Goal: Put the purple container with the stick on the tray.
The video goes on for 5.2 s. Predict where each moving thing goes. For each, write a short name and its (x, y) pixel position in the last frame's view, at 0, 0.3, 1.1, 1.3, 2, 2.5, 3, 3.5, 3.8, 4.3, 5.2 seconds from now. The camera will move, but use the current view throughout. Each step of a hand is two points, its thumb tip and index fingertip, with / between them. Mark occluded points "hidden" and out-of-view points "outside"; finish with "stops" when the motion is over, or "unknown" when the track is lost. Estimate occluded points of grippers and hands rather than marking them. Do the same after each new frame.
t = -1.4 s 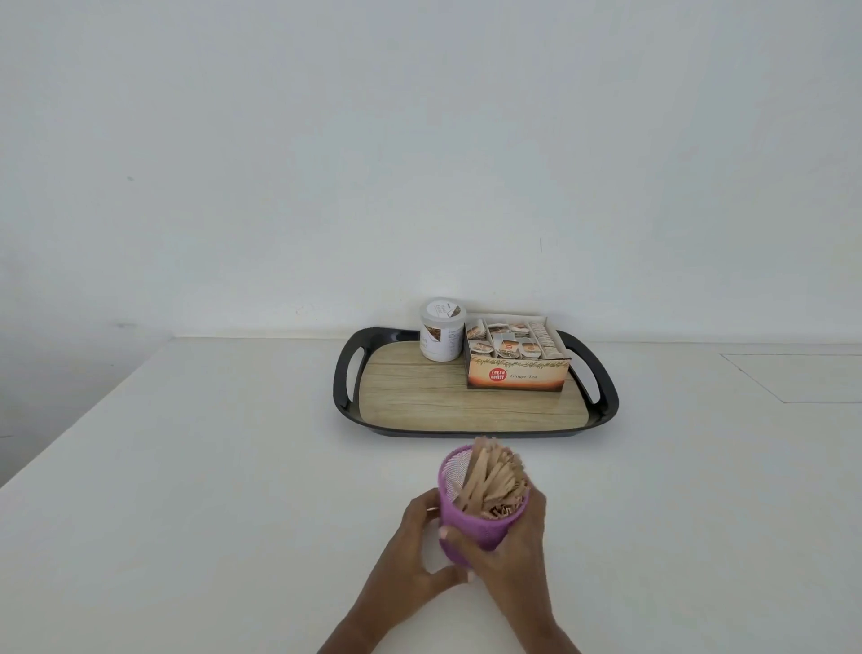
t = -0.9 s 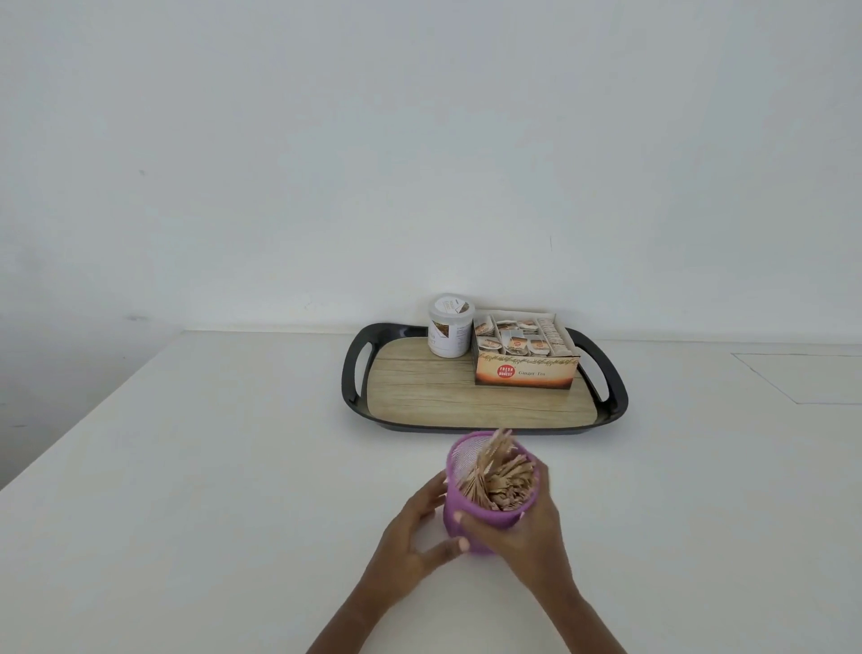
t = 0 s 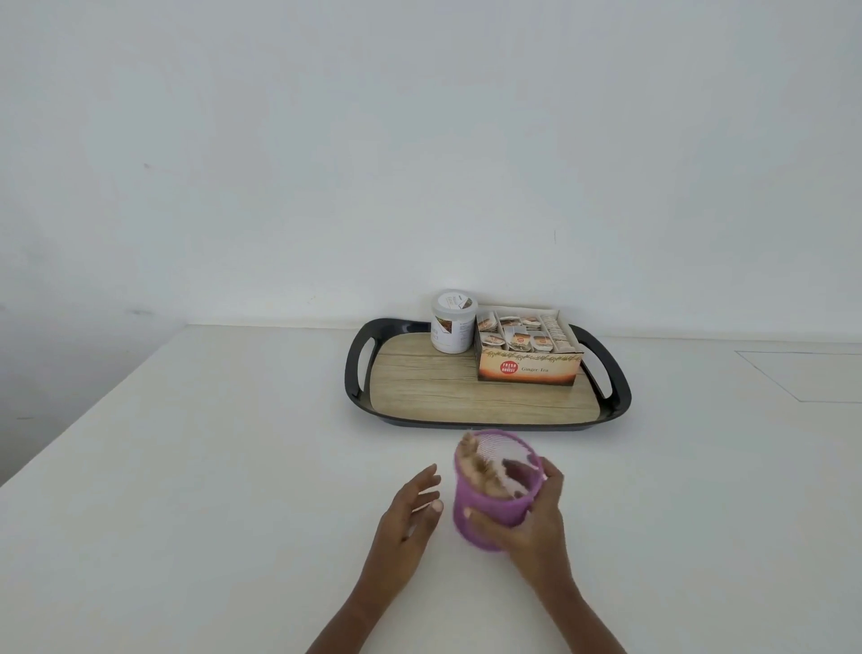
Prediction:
purple mesh container with wooden sticks: (496, 492) (510, 482) (498, 483) (495, 486) (471, 503) (471, 504) (470, 512) (465, 490) (447, 413) (409, 322) (409, 329)
left hand: (435, 503)/(438, 469) (431, 499)/(441, 474) (421, 494)/(438, 478) (424, 494)/(439, 478) (441, 425)/(457, 404) (470, 441)/(480, 410) (500, 469)/(518, 425) (418, 389)/(421, 351) (324, 398)/(313, 369) (329, 406)/(323, 381) (328, 402)/(322, 377)
right hand: (455, 525)/(511, 459) (461, 510)/(523, 451) (456, 519)/(512, 462) (447, 525)/(515, 464) (440, 554)/(479, 471) (443, 548)/(477, 476) (450, 541)/(497, 454) (440, 531)/(473, 459) (420, 445)/(460, 384) (384, 332)/(427, 302) (390, 339)/(432, 315)

